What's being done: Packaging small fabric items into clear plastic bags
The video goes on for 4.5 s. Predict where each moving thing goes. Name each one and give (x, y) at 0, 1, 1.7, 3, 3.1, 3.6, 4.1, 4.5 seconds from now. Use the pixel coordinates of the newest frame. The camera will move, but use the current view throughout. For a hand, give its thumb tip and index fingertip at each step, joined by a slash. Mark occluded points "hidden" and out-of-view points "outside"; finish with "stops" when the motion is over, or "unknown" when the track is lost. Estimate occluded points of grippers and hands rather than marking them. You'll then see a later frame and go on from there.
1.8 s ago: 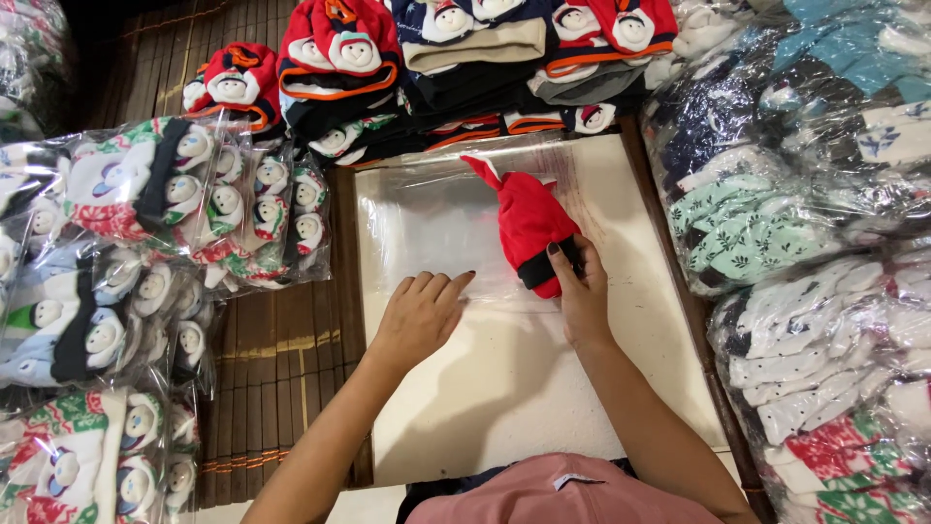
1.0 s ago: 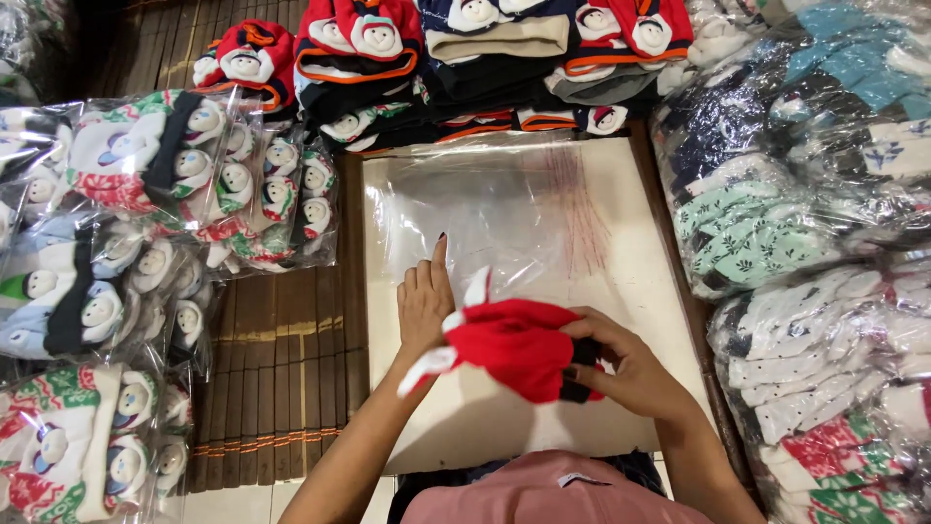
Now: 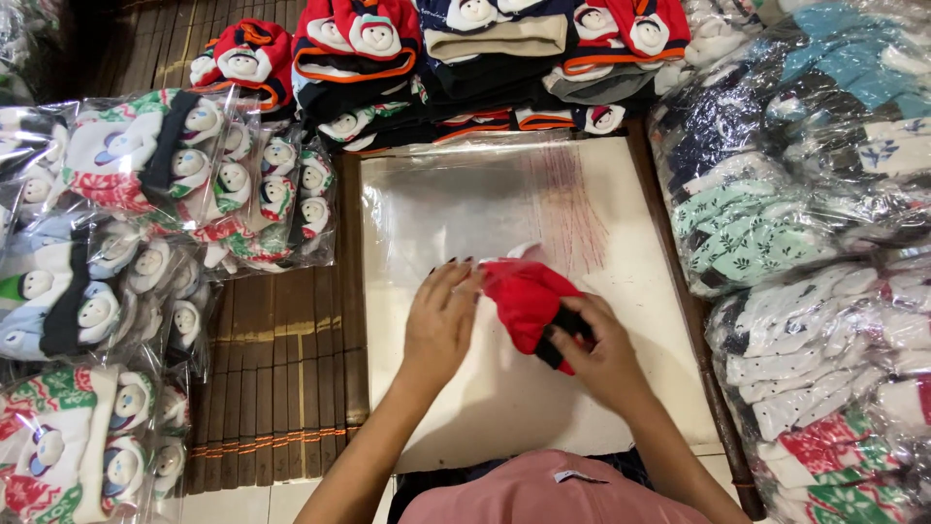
red and white baby hat set with black brim: (531, 303) (502, 301) (498, 303) (500, 297) (502, 296) (501, 290) stops
clear plastic bag: (463, 240) (467, 257) (468, 259) (476, 255) stops
left hand: (473, 297)/(486, 272) (469, 342)/(477, 311) (471, 342)/(488, 321) (463, 368)/(454, 340) (462, 377)/(454, 333) (458, 348)/(452, 327) (470, 348)/(449, 312) (454, 344)/(447, 317)
right hand: (553, 335)/(558, 304) (557, 350)/(564, 319) (536, 297)/(523, 270) (568, 353)/(558, 298) (562, 358)/(562, 297) (563, 335)/(566, 328) (560, 327)/(555, 285) (554, 328)/(564, 306)

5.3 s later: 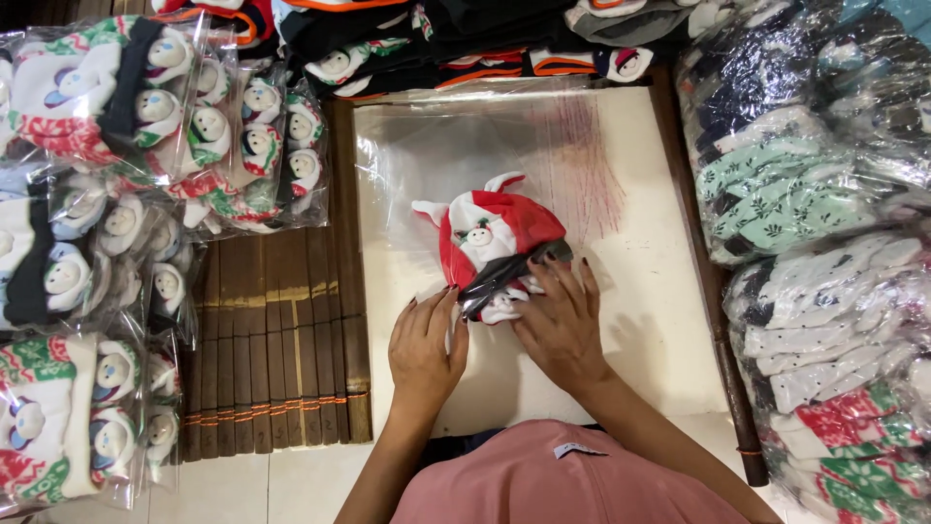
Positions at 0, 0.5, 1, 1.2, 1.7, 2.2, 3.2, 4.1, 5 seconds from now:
red and white baby hat set with black brim: (499, 247) (497, 247) (488, 231) (489, 225) (475, 135) (495, 193) (480, 203) (478, 204) (486, 207)
clear plastic bag: (473, 215) (474, 214) (476, 207) (481, 205) (480, 165) (497, 230) (484, 231) (487, 236) (491, 234)
left hand: (463, 314)/(459, 288) (483, 323)/(455, 286) (450, 306)/(440, 272) (446, 290)/(443, 258) (405, 87)/(412, 71) (474, 355)/(466, 320) (415, 290)/(416, 281) (482, 254)/(464, 202) (420, 295)/(422, 284)
right hand: (512, 305)/(516, 303) (564, 299)/(573, 226) (556, 278)/(553, 241) (569, 252)/(552, 232) (572, 58)/(571, 55) (592, 323)/(588, 292) (556, 257)/(553, 234) (504, 248)/(502, 195) (568, 265)/(567, 267)

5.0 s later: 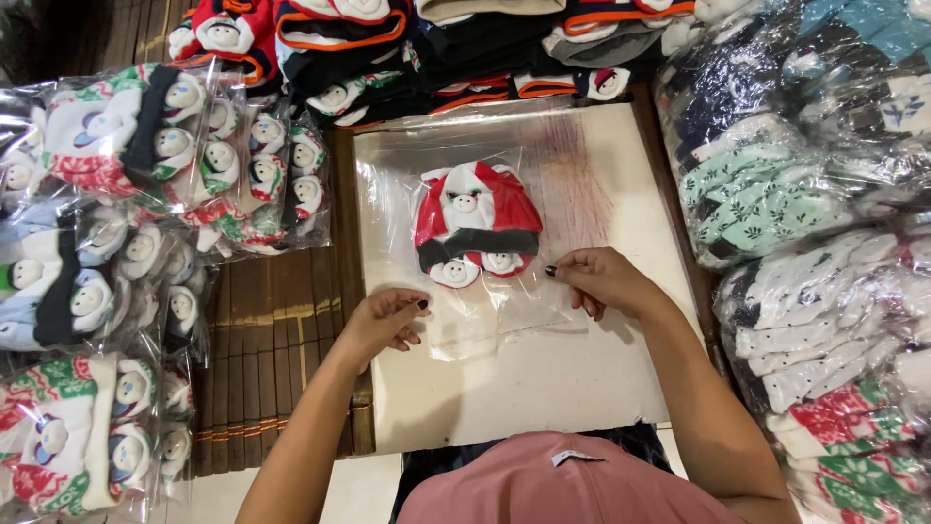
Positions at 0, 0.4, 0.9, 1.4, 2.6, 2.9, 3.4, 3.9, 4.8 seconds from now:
red and white baby hat set with black brim: (477, 223) (475, 209) (469, 199) (471, 209) (471, 225) (463, 232) (293, 315) (275, 316) (279, 332)
clear plastic bag: (483, 247) (479, 228) (472, 211) (471, 214) (471, 227) (463, 232) (294, 318) (278, 317) (282, 331)
left hand: (418, 308)/(421, 298) (408, 280)/(413, 274) (402, 261)/(399, 248) (402, 271)/(395, 250) (420, 246)/(412, 233) (414, 270)/(403, 245) (290, 384)/(275, 380) (282, 363)/(271, 365) (433, 271)/(377, 228)
right hand: (558, 275)/(558, 277) (572, 252)/(571, 246) (557, 228)/(562, 221) (549, 234)/(551, 221) (548, 270)/(536, 251) (544, 275)/(537, 260) (536, 275)/(527, 250) (540, 241)/(543, 224) (534, 243)/(544, 206)

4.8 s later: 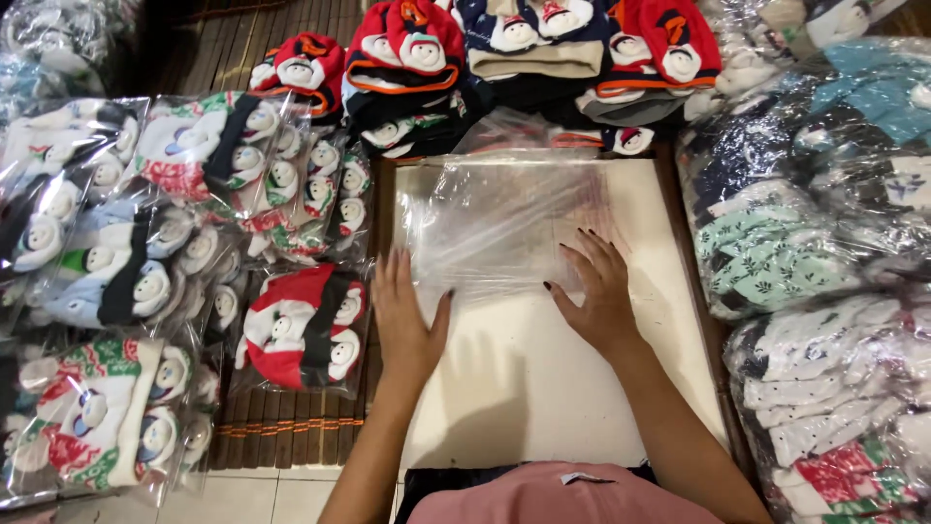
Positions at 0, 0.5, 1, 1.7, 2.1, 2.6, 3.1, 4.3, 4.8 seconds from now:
clear plastic bag: (502, 208) (516, 230) (517, 255) (508, 262) (501, 270) (512, 277) stops
navy dotted baby hat with beige brim: (534, 35) (534, 35) (534, 35) (534, 35) (534, 35) (516, 43) outside (548, 257) (559, 265)
navy snowman bootie: (560, 16) (560, 16) (560, 16) (560, 16) (560, 16) hidden hidden (575, 261) (595, 259)
navy snowman bootie: (509, 26) (509, 26) (509, 26) (509, 26) (509, 26) (509, 26) (509, 26) (509, 26) (547, 282)
left hand: (452, 297)/(406, 251) (489, 262)/(500, 250) (497, 313)/(507, 313) (510, 308)/(504, 277) (513, 315)/(504, 278) (512, 315)/(503, 279) (510, 316)/(501, 281) (511, 314)/(501, 261) (536, 315)/(530, 282)
right hand: (549, 282)/(561, 248) (600, 263)/(617, 241) (562, 286)/(567, 261) (540, 319)/(556, 298) (548, 276)/(558, 255) (498, 94)/(506, 16) outside (580, 296)/(580, 263) (607, 272)/(607, 265)

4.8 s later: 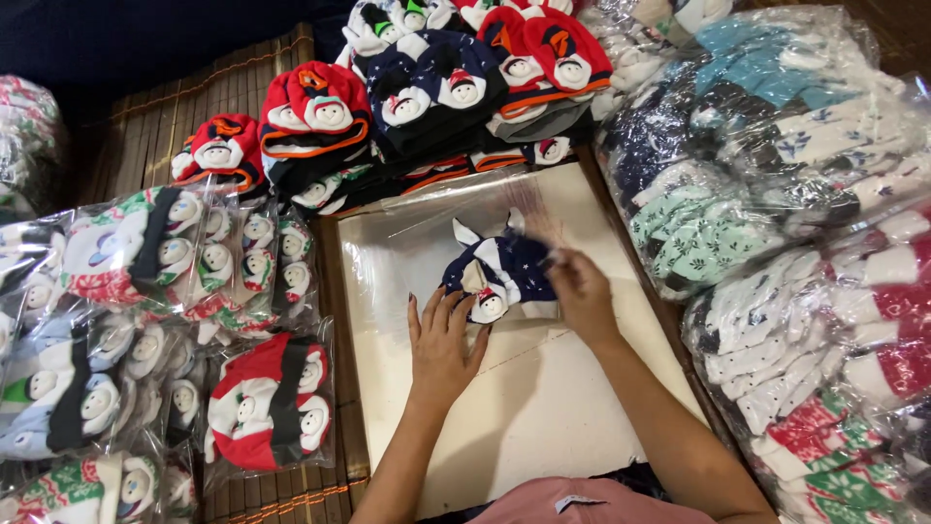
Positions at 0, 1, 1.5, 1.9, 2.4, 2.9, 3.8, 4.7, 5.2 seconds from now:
navy dotted baby hat with beige brim: (502, 274) (503, 255) (497, 252) (489, 252) (480, 260) (479, 264) (482, 267) (471, 274) (471, 272)
navy snowman bootie: (532, 262) (516, 280) (508, 295) (522, 284) (516, 296) (518, 298) stops
left hand: (489, 328)/(476, 297) (492, 264)/(487, 247) (491, 254)/(479, 243) (505, 277)/(492, 263) (488, 285)/(475, 271) (497, 296)/(485, 281) (495, 315)/(493, 284) (492, 300)/(492, 289) (493, 306)/(495, 292)
right hand: (551, 271)/(550, 264) (514, 300)/(515, 288) (516, 301)/(514, 300) (529, 290)/(520, 270) (542, 292)/(552, 267) (530, 288)/(538, 280) (534, 302)/(542, 287) (529, 296)/(530, 288) (532, 287)/(538, 281)

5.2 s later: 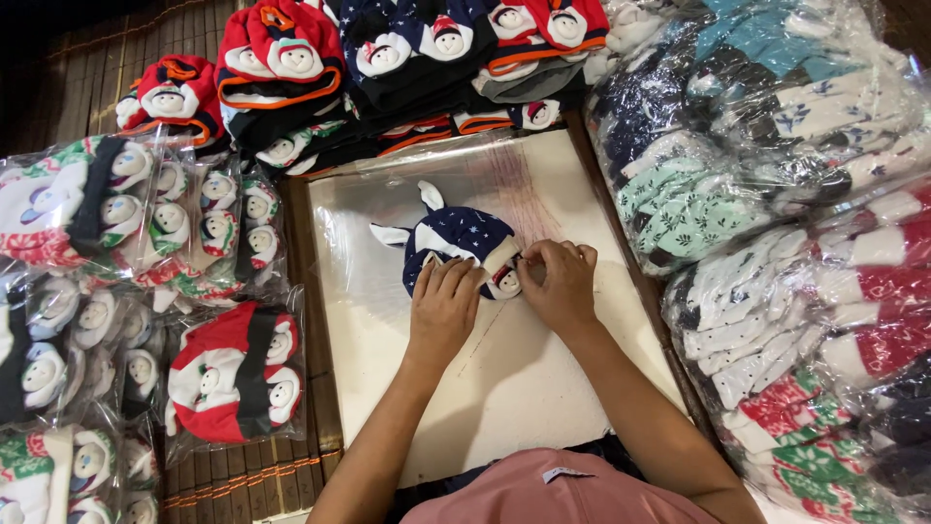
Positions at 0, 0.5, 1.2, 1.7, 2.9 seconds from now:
navy snowman bootie: hidden hidden (501, 232) (473, 273) (462, 294)
left hand: (481, 281)/(484, 267) (461, 305)/(447, 258) (466, 303)/(442, 263) (452, 278)/(448, 273) (438, 286)/(435, 276)
right hand: (520, 262)/(527, 255) (495, 281)/(507, 268) (532, 235)/(541, 232) (472, 290)/(472, 273) (472, 307)/(466, 287)

